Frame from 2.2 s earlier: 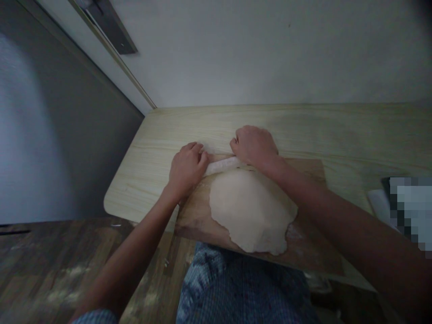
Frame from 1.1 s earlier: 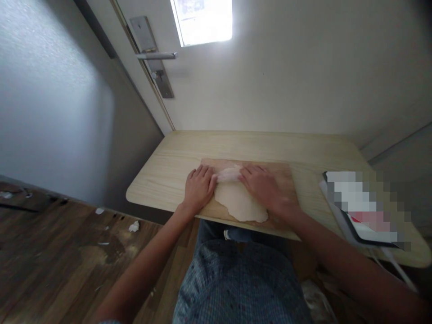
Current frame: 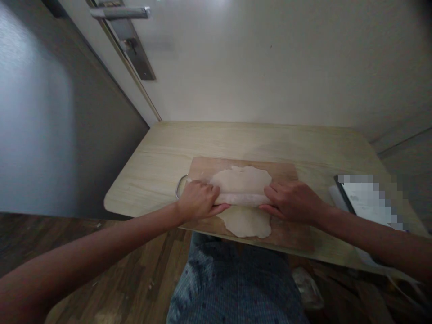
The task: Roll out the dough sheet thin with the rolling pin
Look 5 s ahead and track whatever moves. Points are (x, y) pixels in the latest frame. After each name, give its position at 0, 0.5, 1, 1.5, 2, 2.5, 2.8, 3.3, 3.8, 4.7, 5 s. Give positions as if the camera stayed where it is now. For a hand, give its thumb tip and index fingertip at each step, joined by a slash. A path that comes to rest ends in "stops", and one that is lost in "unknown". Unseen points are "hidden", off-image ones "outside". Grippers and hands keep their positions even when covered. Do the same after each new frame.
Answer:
floured wooden rolling pin: (241, 199) (242, 201) (241, 197) (243, 188) (243, 199) (242, 197) (243, 195) (242, 195) (241, 200) stops
left hand: (230, 205)/(212, 198) (228, 205)/(211, 202) (229, 201)/(210, 198) (226, 189)/(211, 189) (228, 203)/(214, 200) (228, 201)/(213, 200) (229, 199)/(214, 196) (226, 201)/(208, 194) stops
right hand: (259, 203)/(272, 200) (259, 202)/(271, 203) (260, 200)/(270, 200) (258, 195)/(268, 190) (259, 199)/(268, 198) (258, 195)/(267, 196) (259, 196)/(266, 194) (258, 199)/(269, 196) (258, 201)/(270, 201) stops

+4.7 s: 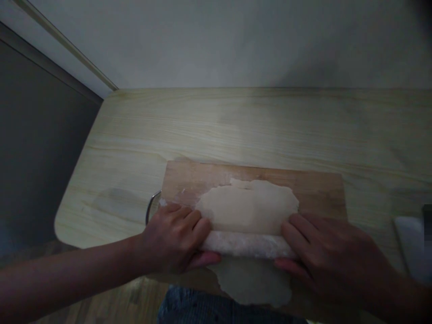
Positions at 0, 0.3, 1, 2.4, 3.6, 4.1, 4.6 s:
floured wooden rolling pin: (244, 245) (245, 242) (250, 204) (249, 225) (247, 250) (246, 239) (248, 228)
left hand: (221, 257)/(198, 236) (221, 255)/(199, 232) (223, 215)/(195, 189) (223, 230)/(202, 217) (223, 264)/(200, 245) (225, 255)/(200, 234) (219, 233)/(198, 220)
right hand: (275, 260)/(293, 248) (272, 255)/(292, 244) (290, 236)/(294, 205) (267, 232)/(284, 218) (264, 262)/(284, 243) (264, 252)/(280, 231) (265, 244)/(283, 222)

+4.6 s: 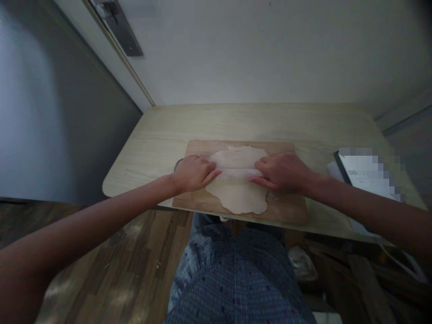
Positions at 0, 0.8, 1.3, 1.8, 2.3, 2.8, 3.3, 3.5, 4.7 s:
right hand: (249, 178)/(262, 174) (248, 181)/(263, 178) (252, 176)/(263, 176) (251, 177)/(265, 179) (251, 183)/(264, 182) stops

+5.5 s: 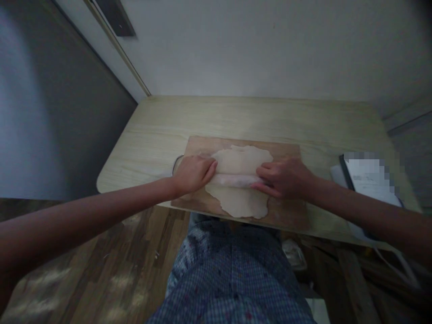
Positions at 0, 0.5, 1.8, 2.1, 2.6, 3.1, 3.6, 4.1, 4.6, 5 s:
floured wooden rolling pin: (238, 181) (240, 184) (241, 188) (240, 184) (241, 170) (244, 178) (242, 167) (242, 167) (245, 181) (243, 165)
left hand: (217, 163)/(208, 172) (225, 179)/(218, 174) (227, 188)/(224, 166) (226, 177)/(227, 159) (228, 152)/(226, 137) (238, 169)/(234, 155) (241, 145)/(239, 138) (241, 148)/(238, 149) (242, 176)/(238, 161) (243, 141)/(240, 138)
right hand: (251, 183)/(265, 182) (248, 189)/(250, 165) (255, 190)/(250, 169) (252, 180)/(248, 161) (250, 153)/(246, 139) (253, 170)/(248, 158) (244, 148)/(239, 139) (244, 151)/(241, 144) (244, 179)/(240, 162) (244, 144)/(239, 138)

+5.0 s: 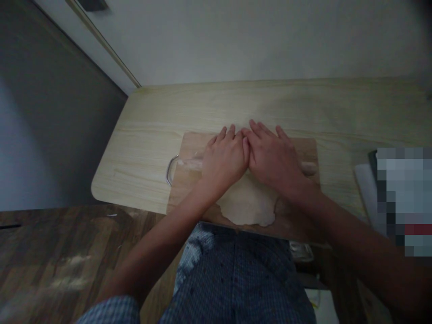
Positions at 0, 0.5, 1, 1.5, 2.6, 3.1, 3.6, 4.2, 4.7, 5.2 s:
floured wooden rolling pin: (247, 167) (245, 162) (248, 186) (250, 157) (249, 184) (248, 156) (246, 158) (248, 183) (246, 163) (249, 150)
left hand: (246, 139)/(243, 135) (243, 139)/(239, 145) (245, 182)/(241, 165) (242, 129)/(240, 126) (243, 181)/(241, 162) (241, 129)/(239, 134) (239, 136)/(237, 139) (240, 182)/(240, 164) (243, 139)/(243, 138) (239, 123)/(237, 133)
right hand: (247, 143)/(241, 134) (248, 140)/(245, 138) (250, 187)/(244, 168) (248, 128)/(242, 122) (247, 183)/(243, 166) (248, 128)/(243, 129) (248, 136)/(246, 131) (245, 183)/(243, 163) (246, 139)/(237, 136) (250, 125)/(246, 130)

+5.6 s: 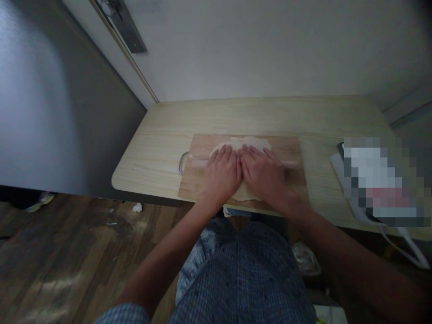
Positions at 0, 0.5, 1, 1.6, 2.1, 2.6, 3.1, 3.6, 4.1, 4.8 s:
floured wooden rolling pin: (244, 164) (243, 162) (245, 148) (242, 152) (243, 167) (243, 157) (246, 148) (245, 147) (243, 162) (244, 151)
left hand: (239, 161)/(238, 154) (239, 152)/(236, 144) (236, 128)/(234, 135) (238, 135)/(234, 143) (239, 168)/(237, 154) (240, 142)/(239, 144) (239, 126)/(235, 135) (239, 130)/(234, 139) (239, 160)/(240, 152) (240, 136)/(237, 139)
right hand: (242, 161)/(238, 153) (242, 155)/(238, 146) (241, 129)/(241, 137) (242, 137)/(243, 143) (242, 169)/(240, 158) (243, 143)/(241, 140) (245, 127)/(243, 134) (244, 131)/(244, 139) (244, 159)/(241, 151) (244, 135)/(243, 140)

